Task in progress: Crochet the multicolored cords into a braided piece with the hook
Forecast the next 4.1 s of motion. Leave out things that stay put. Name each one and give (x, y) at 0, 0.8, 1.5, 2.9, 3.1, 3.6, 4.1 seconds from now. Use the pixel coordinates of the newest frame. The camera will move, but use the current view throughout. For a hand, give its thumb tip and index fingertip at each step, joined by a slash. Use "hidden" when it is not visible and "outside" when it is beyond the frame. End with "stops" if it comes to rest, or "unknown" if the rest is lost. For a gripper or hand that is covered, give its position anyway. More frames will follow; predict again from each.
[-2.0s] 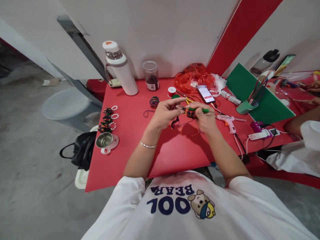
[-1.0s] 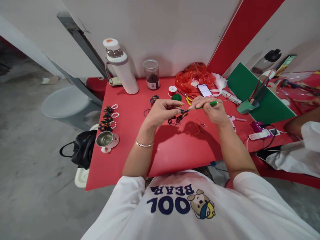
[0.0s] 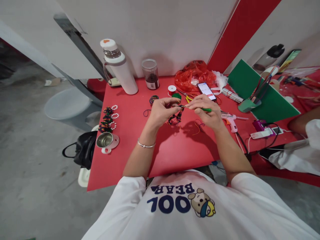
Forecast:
green-handled crochet hook: (204, 109) (207, 114) (202, 115) (211, 112) (209, 112) (202, 115) (201, 114)
multicolored crocheted cord piece: (176, 116) (174, 119) (181, 116) (178, 119) (179, 119) (182, 113) (185, 113)
left hand: (182, 109)/(181, 101) (179, 113)/(181, 107) (188, 110)/(186, 101) (185, 114)/(186, 105) (185, 114)/(186, 104) (190, 110)/(187, 95) (191, 108)/(184, 88)
right hand: (193, 111)/(187, 110) (195, 113)/(189, 114) (194, 115)/(188, 110) (203, 112)/(195, 112) (201, 111)/(194, 111) (192, 112)/(188, 107) (193, 110)/(188, 104)

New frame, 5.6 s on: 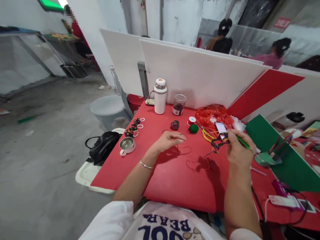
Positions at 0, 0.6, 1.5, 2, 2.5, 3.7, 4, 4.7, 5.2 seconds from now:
green-handled crochet hook: (240, 140) (220, 151) (221, 156) (216, 158) (216, 160) (218, 161) (223, 161) (230, 163) (221, 161)
multicolored crocheted cord piece: (218, 143) (206, 155) (208, 159) (206, 156) (204, 153) (203, 155) (199, 159) (198, 162) (206, 162)
left hand: (186, 141)/(187, 137) (186, 142)/(188, 132) (203, 155)/(202, 158) (210, 151)/(203, 131) (208, 150)/(201, 130) (210, 149)/(200, 130) (208, 153)/(204, 136) (207, 159)/(210, 146) (215, 158)/(208, 138)
right hand: (227, 131)/(230, 131) (209, 144)/(211, 142) (209, 149)/(210, 147) (212, 155)/(207, 145) (208, 153)/(207, 149) (212, 153)/(209, 148) (213, 156)/(214, 152) (222, 161)/(218, 157) (215, 157)/(211, 151)

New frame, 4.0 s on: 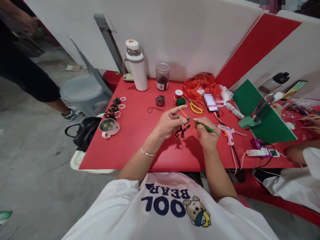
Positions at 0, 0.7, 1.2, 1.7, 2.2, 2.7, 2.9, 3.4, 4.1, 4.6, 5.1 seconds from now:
green-handled crochet hook: (205, 127) (212, 127) (204, 127) (208, 122) (209, 123) (202, 138) (204, 140) (209, 126) (201, 136) (207, 135) (214, 132)
multicolored crocheted cord piece: (182, 129) (181, 132) (189, 131) (186, 130) (181, 128) (185, 131) (186, 130) (182, 131) (187, 127) (182, 132) (181, 134)
left hand: (190, 120)/(187, 106) (189, 127)/(193, 114) (197, 125)/(192, 108) (190, 128)/(191, 116) (185, 124)/(187, 112) (188, 124)/(189, 116) (188, 125)/(189, 117) (187, 128)/(189, 122) (193, 124)/(190, 114) (190, 125)/(188, 117) (190, 130)/(191, 121)
right hand: (196, 124)/(196, 120) (204, 126)/(200, 124) (197, 125)/(195, 120) (205, 122)/(199, 122) (200, 122)/(195, 121) (188, 133)/(187, 130) (190, 132)/(189, 130) (200, 125)/(196, 125) (192, 130)/(190, 125) (197, 133)/(195, 128) (206, 131)/(200, 128)

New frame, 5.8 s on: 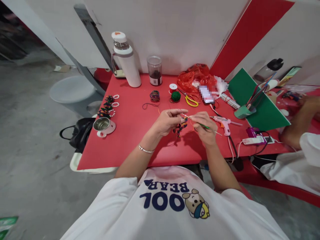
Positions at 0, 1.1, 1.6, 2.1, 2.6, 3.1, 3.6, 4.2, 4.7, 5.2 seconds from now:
green-handled crochet hook: (202, 125) (203, 125) (209, 117) (197, 131) (209, 127) (201, 130) (201, 131) (203, 130) (212, 126) (201, 129)
multicolored crocheted cord piece: (179, 127) (188, 125) (182, 128) (185, 122) (182, 127) (186, 126) (182, 126) (180, 127) (180, 129) (186, 121)
left hand: (188, 121)/(187, 112) (193, 120)/(190, 111) (187, 125)/(189, 118) (187, 119)/(186, 114) (184, 125)/(188, 121) (187, 126)/(187, 122) (191, 123)/(189, 116) (190, 122)/(187, 115) (188, 126)/(187, 118) (193, 120)/(189, 109)
right hand: (192, 124)/(190, 119) (196, 122)/(192, 117) (202, 118)/(197, 120) (187, 127)/(185, 124) (197, 124)/(194, 125) (193, 130)/(189, 125) (193, 128)/(190, 124) (194, 129)/(192, 124) (203, 126)/(199, 125) (192, 125)/(190, 121)

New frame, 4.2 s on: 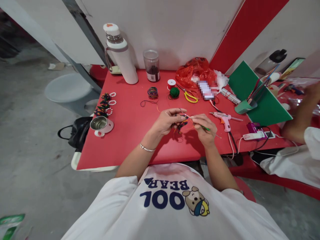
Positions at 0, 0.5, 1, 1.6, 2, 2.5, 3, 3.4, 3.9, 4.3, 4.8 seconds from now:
green-handled crochet hook: (203, 127) (212, 123) (201, 126) (210, 123) (202, 120) (204, 119) (208, 116) (206, 120) (205, 127) (206, 118) (200, 130)
multicolored crocheted cord piece: (179, 125) (179, 127) (185, 118) (178, 126) (185, 124) (187, 126) (185, 123) (181, 119) (178, 125) (185, 128) (188, 125)
left hand: (189, 119)/(186, 112) (187, 123)/(186, 115) (192, 117)/(188, 105) (185, 122)/(186, 113) (191, 122)/(190, 110) (191, 121)/(189, 110) (187, 124)/(188, 116) (185, 118)/(184, 111) (185, 121)/(184, 114) (189, 124)/(189, 118) (192, 119)/(190, 112)
right hand: (193, 126)/(191, 121) (203, 123)/(198, 121) (192, 122)/(190, 118) (199, 125)/(196, 120) (201, 118)/(195, 117) (201, 118)/(196, 115) (201, 117)/(196, 119) (193, 121)/(189, 120) (192, 129)/(188, 125) (206, 116)/(196, 119) (190, 127)/(188, 120)

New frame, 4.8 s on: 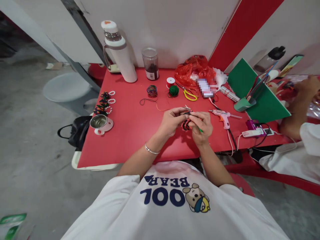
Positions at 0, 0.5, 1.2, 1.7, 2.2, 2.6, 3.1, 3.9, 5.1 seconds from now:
green-handled crochet hook: (199, 127) (210, 123) (196, 128) (209, 122) (209, 117) (198, 112) (189, 104) (175, 99) (175, 99)
multicolored crocheted cord piece: (186, 122) (179, 123) (185, 118) (181, 124) (183, 124) (186, 123) (177, 117) (170, 114) (170, 114)
left hand: (190, 116)/(189, 109) (183, 120)/(186, 113) (190, 118)/(188, 107) (183, 123)/(187, 114) (185, 124)/(190, 118) (189, 119)/(187, 113) (178, 110)/(177, 111) (169, 107)/(166, 112) (170, 107)/(167, 113)
right hand: (189, 124)/(186, 117) (196, 126)/(194, 121) (188, 123)/(187, 118) (196, 124)/(193, 119) (206, 116)/(199, 117) (194, 109)/(189, 110) (180, 112)/(179, 109) (172, 109)/(173, 112) (173, 110)/(174, 113)

